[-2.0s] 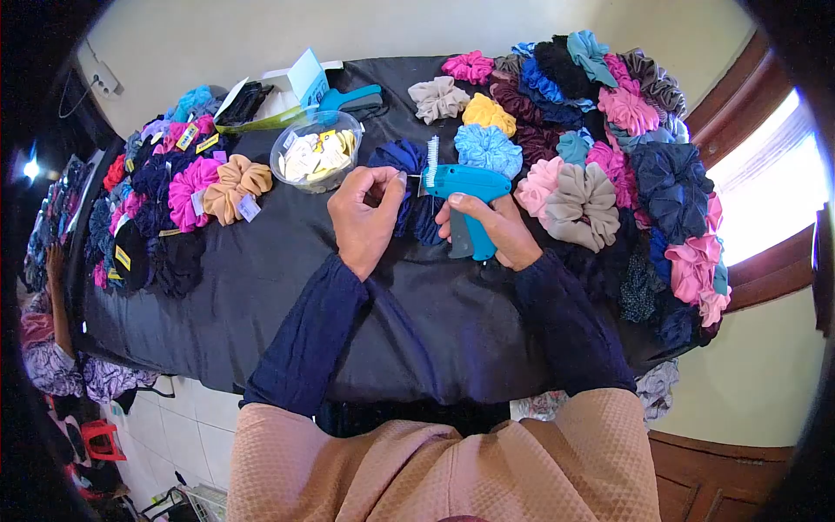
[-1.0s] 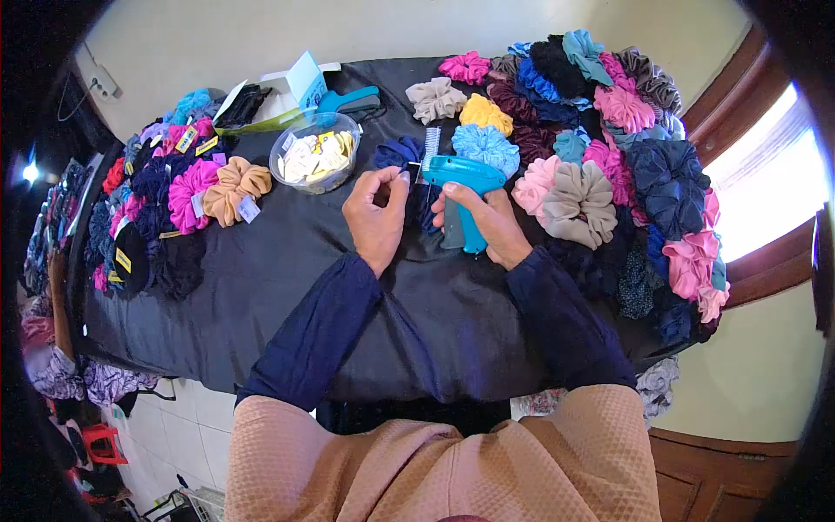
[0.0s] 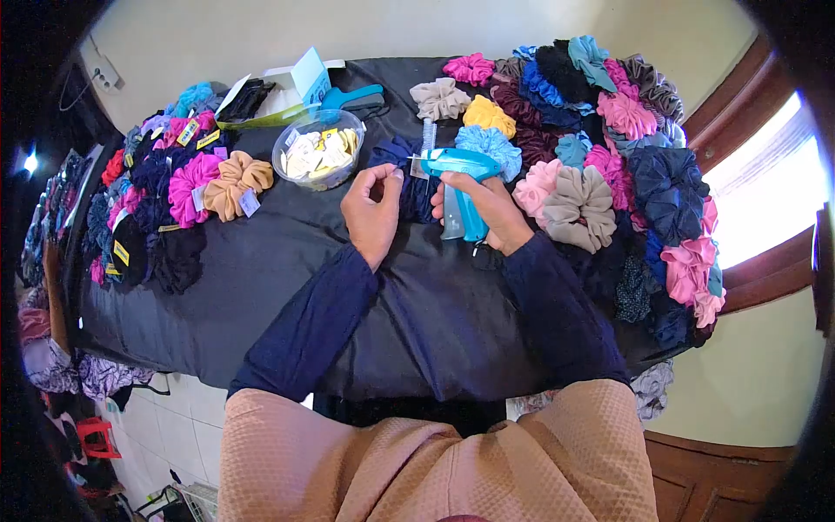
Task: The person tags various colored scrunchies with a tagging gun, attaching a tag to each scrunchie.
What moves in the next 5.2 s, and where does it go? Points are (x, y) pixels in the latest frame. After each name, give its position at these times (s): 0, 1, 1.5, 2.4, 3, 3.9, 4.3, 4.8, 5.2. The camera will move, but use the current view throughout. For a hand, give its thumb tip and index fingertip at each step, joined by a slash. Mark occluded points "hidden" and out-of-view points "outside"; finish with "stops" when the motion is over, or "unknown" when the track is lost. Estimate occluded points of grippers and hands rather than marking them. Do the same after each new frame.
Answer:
teal tagging gun: (463, 179) (512, 167) (477, 183) (472, 185) (471, 185) (475, 183) stops
navy blue scrunchie: (410, 180) (410, 180) (410, 180) (410, 180) (410, 180) (425, 145) (423, 148) (421, 157) (423, 164)
small white tag: (397, 174) (404, 169) (406, 169) (416, 170) (421, 171) hidden hidden hidden hidden
left hand: (395, 171)/(393, 170) (404, 168)/(405, 168) (406, 168)/(405, 166) (414, 170)/(411, 166) (417, 174)/(417, 169) (428, 179)/(418, 163) (431, 180)/(418, 164) (432, 182)/(421, 165) (437, 185)/(434, 156)
right hand: (448, 173)/(440, 177) (507, 162)/(483, 176) (461, 183)/(456, 186) (454, 183)/(446, 184) (454, 184)/(445, 184) (459, 181)/(450, 182) (459, 182)/(447, 180) (465, 176)/(457, 174) (468, 175)/(462, 177)

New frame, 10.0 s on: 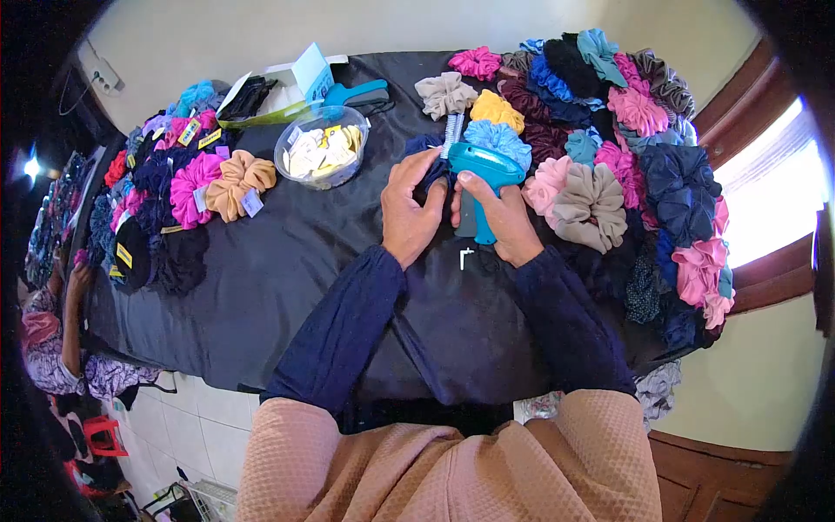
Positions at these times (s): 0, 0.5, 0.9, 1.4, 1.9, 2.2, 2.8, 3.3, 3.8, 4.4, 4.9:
teal tagging gun: (484, 176) (481, 178) (481, 179) (497, 171) (519, 164) (513, 167) (503, 166) (501, 167) (538, 163) (537, 160) (522, 163)
navy blue scrunchie: (428, 164) (426, 168) (430, 178) (432, 179) (435, 180) (428, 175) (229, 156) (214, 173) (213, 183) stops
small white tag: hidden hidden (429, 157) (428, 160) (429, 160) (429, 159) (217, 144) (213, 161) (210, 175) stops
light blue scrunchie: (497, 146) (497, 146) (497, 146) (497, 146) (497, 146) (497, 146) (497, 146) (497, 146) (497, 146) (497, 146) (477, 144)
left hand: (438, 179)/(434, 149) (434, 177)/(429, 154) (426, 167)/(427, 159) (409, 163)/(409, 159) (409, 163)/(410, 160) (408, 165)/(406, 158) (213, 162)/(197, 155) (219, 168)/(196, 163) (399, 166)/(396, 136) (431, 196)/(429, 178) (431, 196)/(429, 180)
right hand: (463, 175)/(457, 185) (459, 176)/(454, 183) (463, 176)/(456, 188) (485, 161)/(471, 176) (517, 151)/(494, 163) (506, 154)/(486, 166) (493, 157)/(479, 169) (487, 158)/(476, 170) (516, 155)/(512, 151) (520, 151)/(520, 155) (503, 154)/(501, 142)

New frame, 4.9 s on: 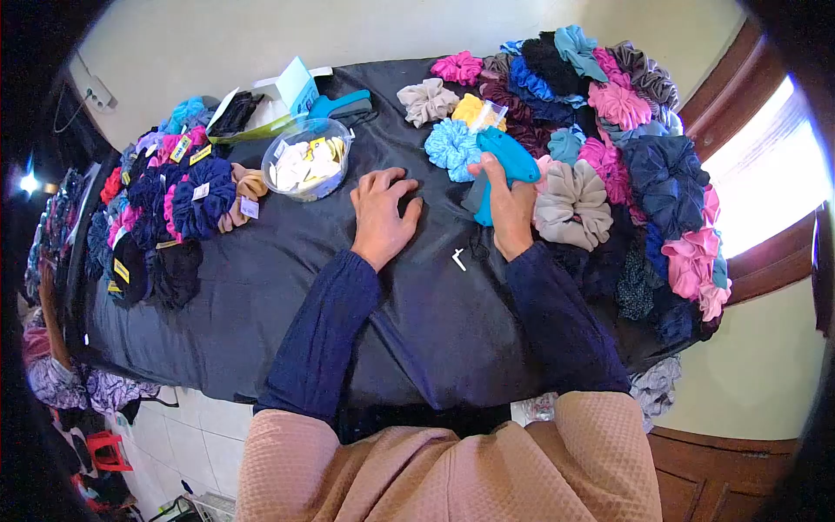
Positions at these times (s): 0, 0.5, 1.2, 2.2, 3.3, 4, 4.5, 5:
teal tagging gun: (504, 164) (512, 164) (514, 162) (490, 165) (528, 157) (515, 160) (502, 160) (505, 163)
light blue scrunchie: (455, 149) (454, 150) (454, 150) (451, 149) (400, 155) (367, 150) (374, 142) (384, 164)
pale pink scrunchie: (543, 176) (543, 176) (543, 176) (543, 176) hidden hidden (456, 179) (450, 183)
left hand: (415, 203)/(413, 187) (416, 203)/(414, 187) (417, 202)/(412, 185) (403, 198)/(395, 173) (390, 179)/(381, 163) (336, 162)/(350, 163) (342, 162)/(339, 150) (388, 187)/(379, 160)
right hand: (484, 157)/(482, 145) (497, 154)/(493, 146) (502, 155)/(496, 148) (479, 160)/(478, 159) (510, 150)/(519, 148) (496, 153)/(502, 151) (494, 153)/(471, 157) (497, 154)/(485, 157)

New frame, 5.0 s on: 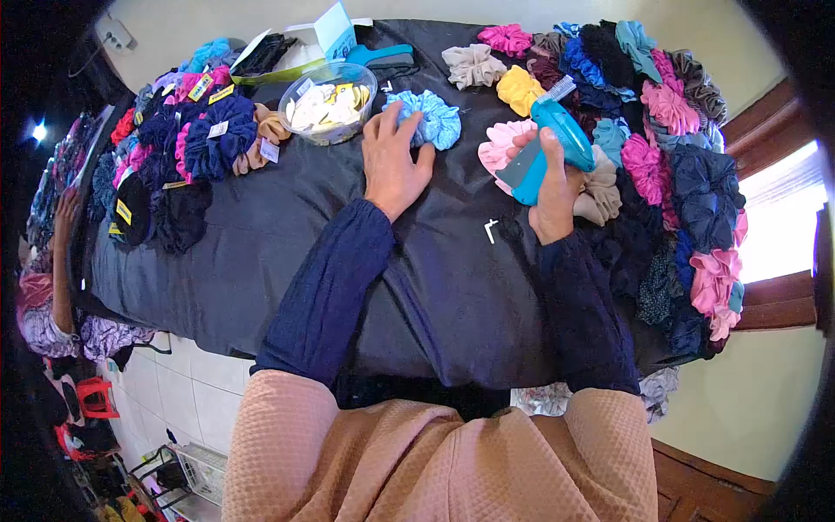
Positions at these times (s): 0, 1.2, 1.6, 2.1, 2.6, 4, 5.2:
teal tagging gun: (553, 141) (529, 144) (531, 145) (529, 141) (529, 143) (530, 142) (540, 138)
light blue scrunchie: (424, 120) (413, 104) (427, 110) (431, 112) (432, 110) (435, 133) (453, 138)
left hand: (425, 145)/(419, 116) (402, 112)/(395, 100) (419, 131)/(415, 108) (425, 147)/(422, 122) (407, 128)/(397, 103) (425, 128)/(409, 145) (444, 127)/(448, 120)
right hand: (548, 129)/(533, 131) (512, 138)/(503, 138) (514, 138)/(504, 136) (512, 138)/(504, 132) (512, 138)/(503, 135) (511, 139)/(502, 134) (525, 131)/(516, 128)

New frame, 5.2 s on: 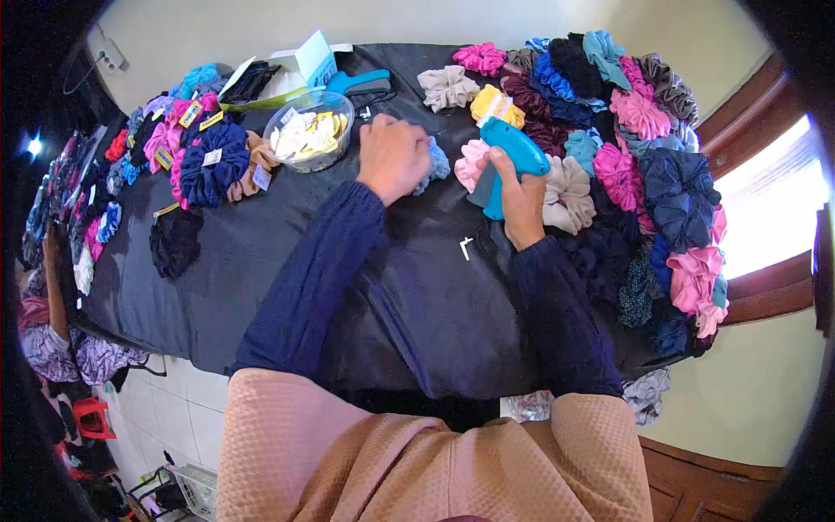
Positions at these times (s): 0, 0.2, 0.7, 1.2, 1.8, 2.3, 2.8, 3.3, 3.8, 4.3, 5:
light blue scrunchie: (420, 163) (401, 148) (401, 148) (412, 154) (421, 162) (424, 167) (425, 166) (424, 167) (423, 164) (420, 178) (420, 178)
pale pink scrunchie: (478, 166) (478, 166) (478, 166) (478, 166) (478, 166) (478, 166) (478, 166) (478, 166) (474, 169) (523, 150) (524, 151)
light grey scrunchie: (447, 87) (447, 87) (449, 86) (440, 129) stops
left hand: (419, 150)/(423, 143) (456, 152)/(451, 120) (450, 132)/(444, 112) (413, 178)/(393, 140) (431, 179)/(417, 138) (432, 181)/(426, 151) (435, 183)/(428, 151) (435, 185)/(430, 150) (424, 177)/(413, 161) (412, 163)/(402, 152) (372, 145)/(344, 126)

